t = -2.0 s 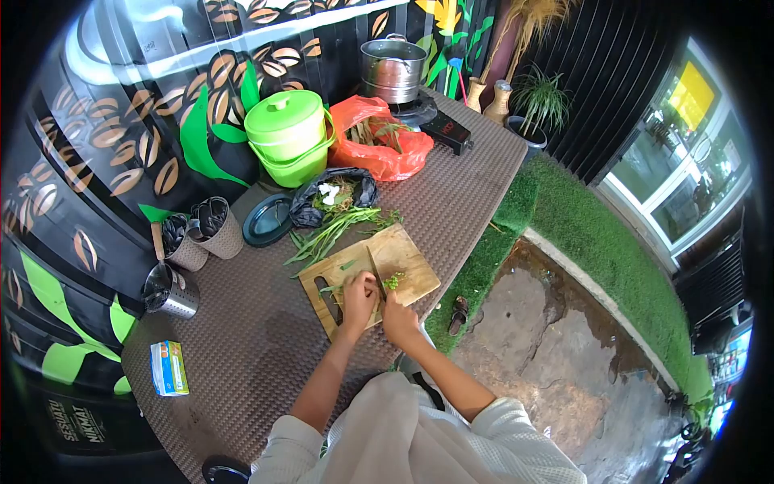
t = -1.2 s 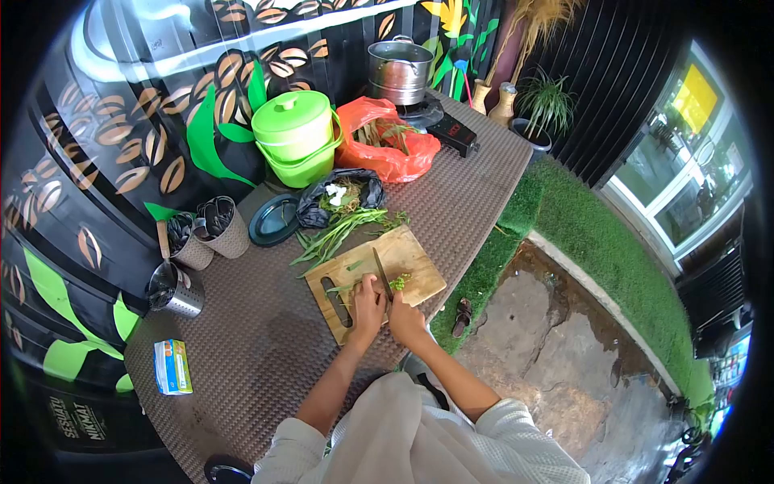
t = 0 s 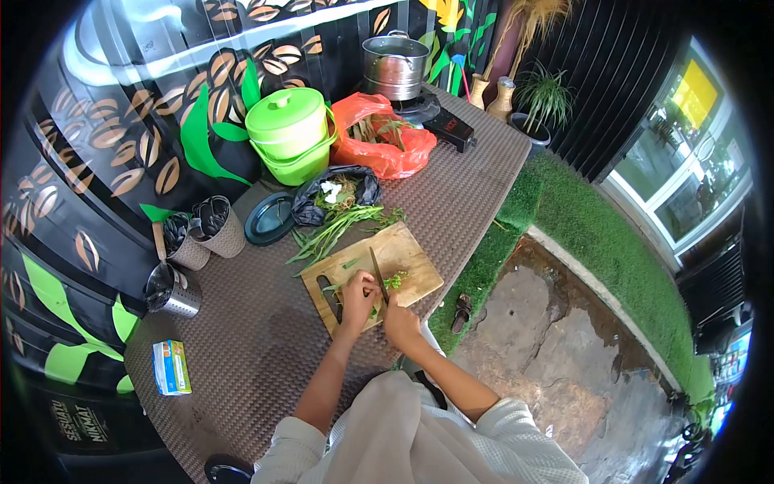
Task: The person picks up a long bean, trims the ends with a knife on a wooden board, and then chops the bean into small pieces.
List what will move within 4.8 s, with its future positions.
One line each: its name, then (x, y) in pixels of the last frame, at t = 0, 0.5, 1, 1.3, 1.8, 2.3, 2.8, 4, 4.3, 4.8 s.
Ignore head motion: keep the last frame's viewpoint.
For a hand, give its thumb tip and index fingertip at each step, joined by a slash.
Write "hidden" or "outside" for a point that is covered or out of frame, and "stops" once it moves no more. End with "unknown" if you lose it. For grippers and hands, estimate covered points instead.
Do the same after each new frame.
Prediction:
kitchen knife with black handle: (380, 276) (383, 275) (375, 283) (377, 294) (390, 282) (388, 276) (383, 271) (383, 282) (386, 276) (382, 268)
left hand: (378, 285)/(371, 278) (365, 264)/(362, 258) (353, 257)/(351, 255) (343, 260)/(341, 258) (373, 286)/(373, 283) (379, 285)/(378, 284) (377, 286)/(378, 284) (377, 290)/(378, 286) (379, 286)/(382, 281) (381, 291)/(382, 289)
right hand: (389, 311)/(397, 297) (393, 305)/(404, 297) (393, 308)/(402, 300) (399, 319)/(405, 308) (402, 310)/(411, 302) (400, 307)/(407, 299) (398, 303)/(403, 293) (394, 312)/(399, 302) (404, 302)/(409, 292) (400, 297)/(403, 287)

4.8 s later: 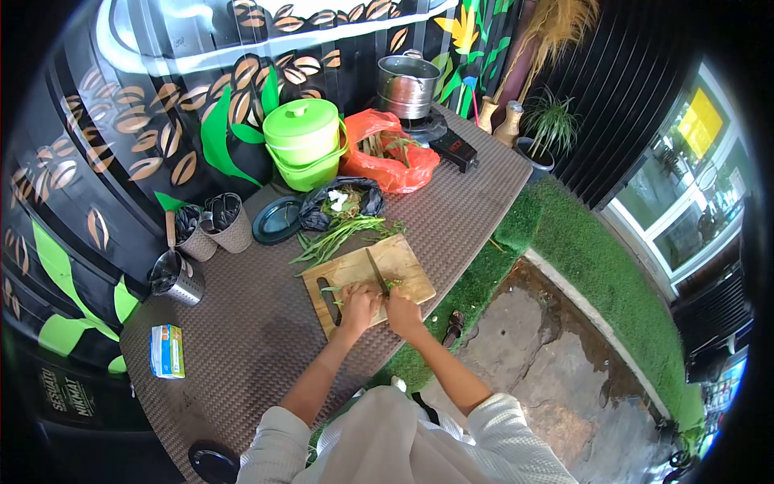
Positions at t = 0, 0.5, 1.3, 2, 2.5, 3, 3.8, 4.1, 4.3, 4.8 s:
left hand: (376, 296)/(377, 294) (371, 291)/(371, 290) (371, 294)/(373, 284) (372, 291)/(373, 291) (371, 293)/(371, 279) (371, 294)/(369, 281) (370, 292)/(368, 284) (370, 289)/(371, 285) (365, 282)/(363, 279) (352, 284)/(352, 283)
right hand: (393, 302)/(397, 294) (383, 311)/(393, 302) (387, 313)/(393, 306) (385, 314)/(391, 304) (382, 304)/(387, 293) (383, 315)/(390, 302) (377, 314)/(386, 305) (383, 299)/(397, 287) stops

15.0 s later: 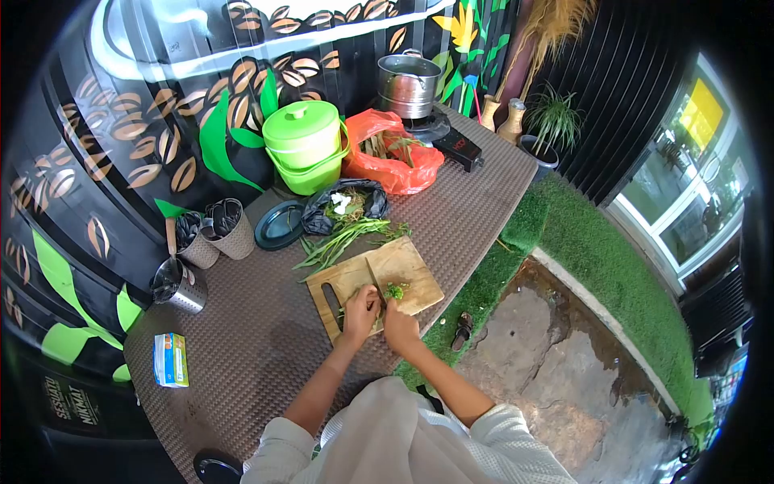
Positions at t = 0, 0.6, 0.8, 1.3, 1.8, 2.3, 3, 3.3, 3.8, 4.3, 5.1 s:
kitchen knife with black handle: (376, 284) (378, 285) (380, 288) (380, 291) (383, 302) (369, 297) (390, 291) (391, 292) (384, 283) (384, 286) (381, 293)
small bunch of cut green bean lengths: (362, 323) (362, 323) (362, 323) (362, 323) (362, 323) (362, 323) (372, 314) stops
left hand: (377, 298)/(375, 289) (380, 297)/(377, 288) (376, 295)/(374, 289) (346, 301)/(347, 298) (342, 292)/(341, 292) (353, 294)/(353, 287) (378, 305)/(379, 299) (377, 303)/(376, 299) stops
right hand: (389, 314)/(394, 308) (390, 312)/(396, 301) (395, 316)/(401, 310) (393, 319)/(403, 309) (394, 331)/(404, 324) (380, 322)/(390, 315) (401, 315)/(409, 309) (401, 316)/(410, 307) (399, 315)/(402, 303) (397, 315)/(401, 306) (394, 322)/(398, 312)

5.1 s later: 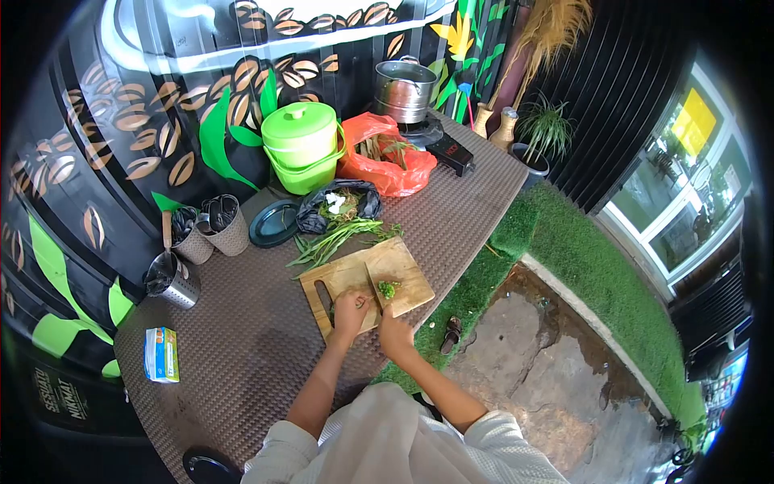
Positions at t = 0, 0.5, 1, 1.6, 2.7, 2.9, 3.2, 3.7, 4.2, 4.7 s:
right hand: (386, 319)/(390, 309) (380, 311)/(386, 298) (377, 315)/(382, 308) (385, 312)/(394, 301) (391, 328)/(399, 321) (385, 318)/(391, 309) (382, 322)/(391, 315) (382, 318)/(390, 309) stops

